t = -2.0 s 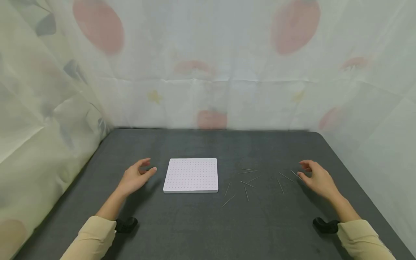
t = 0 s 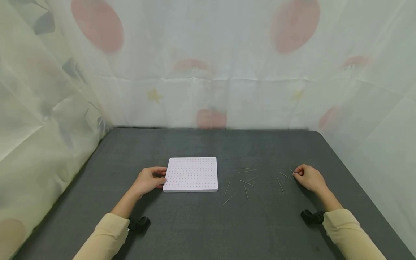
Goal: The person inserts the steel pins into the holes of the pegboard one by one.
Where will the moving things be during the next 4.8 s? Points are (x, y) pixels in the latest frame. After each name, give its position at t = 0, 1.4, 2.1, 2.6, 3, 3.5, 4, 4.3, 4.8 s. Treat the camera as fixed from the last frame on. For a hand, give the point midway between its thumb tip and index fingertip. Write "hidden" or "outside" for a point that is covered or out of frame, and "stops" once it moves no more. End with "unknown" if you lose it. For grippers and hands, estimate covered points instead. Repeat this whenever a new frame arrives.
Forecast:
thin steel pin: (294, 173) (293, 170) hidden hidden hidden hidden hidden hidden (210, 163)
right hand: (292, 175) (292, 174) (282, 165) (272, 162) (262, 161) (248, 159) (231, 158) (221, 158) (207, 159)

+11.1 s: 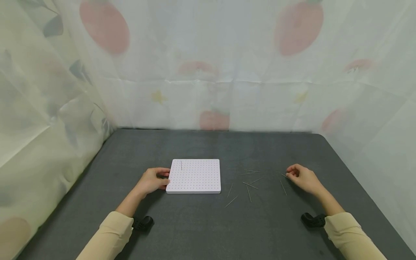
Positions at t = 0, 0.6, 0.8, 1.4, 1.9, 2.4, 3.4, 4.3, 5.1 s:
thin steel pin: (287, 178) (286, 177) (286, 177) (285, 179) (285, 178) (279, 172) hidden hidden (204, 162)
right hand: (283, 174) (284, 179) (284, 179) (284, 180) (284, 179) (277, 172) (255, 159) (230, 154) (202, 158)

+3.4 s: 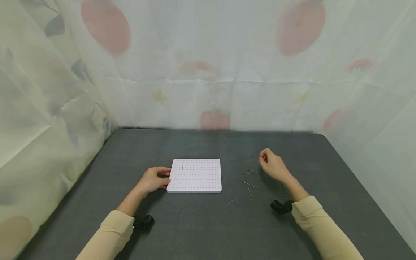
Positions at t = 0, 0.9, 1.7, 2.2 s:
thin steel pin: hidden hidden (205, 162) (195, 162)
right hand: (256, 159) (231, 154) (202, 158) (191, 159)

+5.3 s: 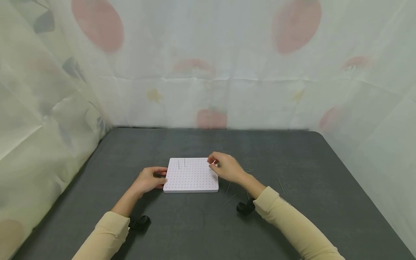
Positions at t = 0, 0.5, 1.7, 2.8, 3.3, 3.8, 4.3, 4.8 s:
right hand: (205, 165) (225, 164) (267, 176) (276, 185) (278, 185) (277, 187) (277, 187) (274, 182)

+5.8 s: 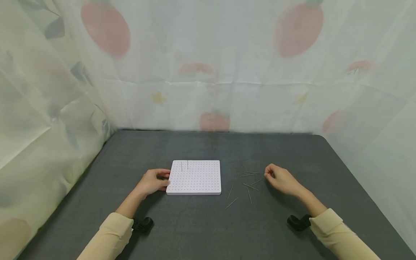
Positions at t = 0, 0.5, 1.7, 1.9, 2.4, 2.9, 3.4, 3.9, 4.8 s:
thin steel pin: hidden hidden (224, 171) (218, 170) (206, 169) (195, 169) (189, 171) stops
right hand: (262, 176) (252, 171) (221, 165) (215, 164) (203, 164) (191, 165) (184, 167) stops

